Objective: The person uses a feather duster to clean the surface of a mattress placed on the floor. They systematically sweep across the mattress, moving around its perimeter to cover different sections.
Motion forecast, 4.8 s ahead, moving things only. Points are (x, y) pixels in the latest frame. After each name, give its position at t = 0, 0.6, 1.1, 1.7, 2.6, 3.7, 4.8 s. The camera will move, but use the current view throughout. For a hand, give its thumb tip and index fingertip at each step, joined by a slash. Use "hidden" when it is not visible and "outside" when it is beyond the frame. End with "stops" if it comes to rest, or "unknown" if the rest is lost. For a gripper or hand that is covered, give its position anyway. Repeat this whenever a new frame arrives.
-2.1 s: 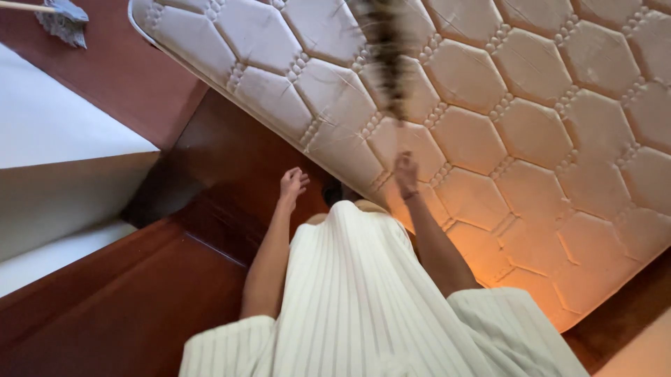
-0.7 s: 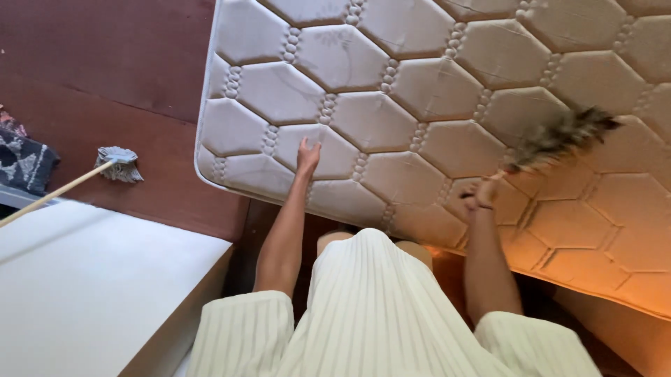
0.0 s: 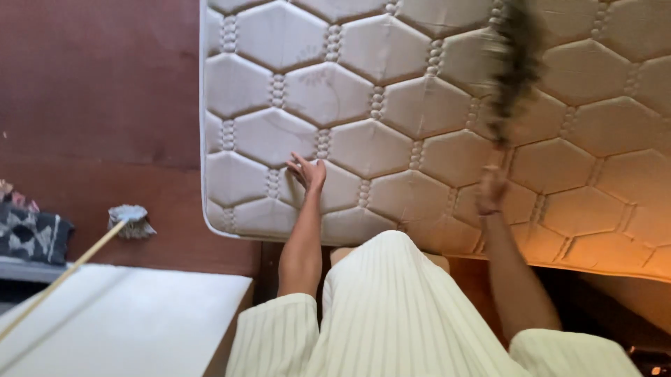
feather duster: (511, 79) (426, 49) outside (263, 90) (296, 149) (363, 173) (438, 200)
left hand: (321, 161)/(294, 154) (343, 141)/(309, 149) (351, 142)/(335, 155) (365, 143)/(347, 150) (324, 159)/(311, 156) (352, 185)/(344, 184) (426, 216)/(412, 214)
right hand: (497, 172)/(489, 168) (438, 125)/(434, 119) (446, 45)/(443, 47) (339, 94)/(334, 93) (363, 152)/(356, 144) (419, 204)/(425, 210) (492, 247)/(486, 246)

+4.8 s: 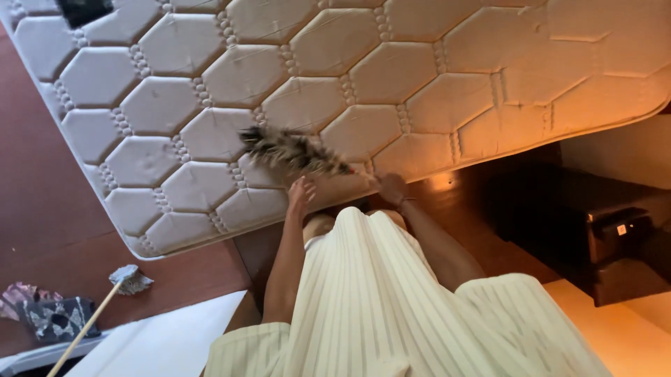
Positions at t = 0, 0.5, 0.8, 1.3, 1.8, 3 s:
feather duster: (304, 156) (504, 116) (288, 142) (505, 102) (265, 142) (344, 13)
left hand: (305, 174)/(302, 178) (294, 166)/(293, 168) (290, 177)/(286, 182) (274, 164)/(273, 165) (280, 169)/(281, 171) (369, 39)/(326, 46)
right hand: (373, 178)/(375, 179) (456, 164)/(451, 170) (346, 191)/(350, 189) (455, 147)/(457, 147) (343, 174)/(339, 168) (420, 64)/(421, 72)

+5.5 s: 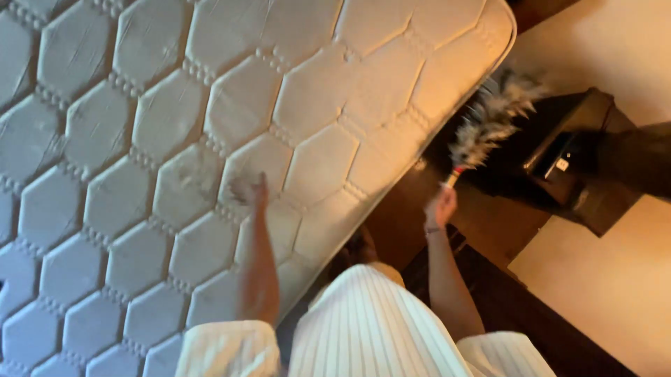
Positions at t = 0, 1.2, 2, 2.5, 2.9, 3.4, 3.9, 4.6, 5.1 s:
feather duster: (484, 128) (340, 174) (388, 94) (304, 154) (289, 190) (252, 165) (279, 335) (187, 309) (316, 301)
left hand: (258, 163)/(226, 168) (265, 268)/(272, 262) (337, 265)/(340, 262) (357, 288)/(359, 283) (360, 289)/(362, 283) (358, 304)/(360, 296) (357, 319)/(362, 311) (356, 315)/(360, 303) (366, 313)/(369, 305)
right hand: (446, 188)/(440, 184) (397, 223)/(397, 223) (426, 150)/(425, 150) (400, 156)/(392, 158) (370, 187)/(365, 193) (344, 171)/(338, 175) (307, 293)/(307, 280) (264, 262)/(259, 264) (270, 288)/(272, 287)

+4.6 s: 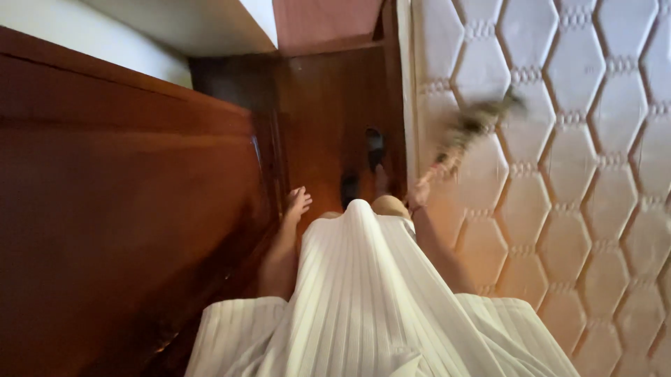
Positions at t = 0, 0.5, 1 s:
feather duster: (467, 134) (340, 159) (308, 149)
left hand: (303, 182)/(300, 184) (296, 192)/(294, 193) (309, 223)/(312, 224)
right hand: (401, 194)/(405, 188) (389, 167)/(386, 162) (343, 131)/(355, 127)

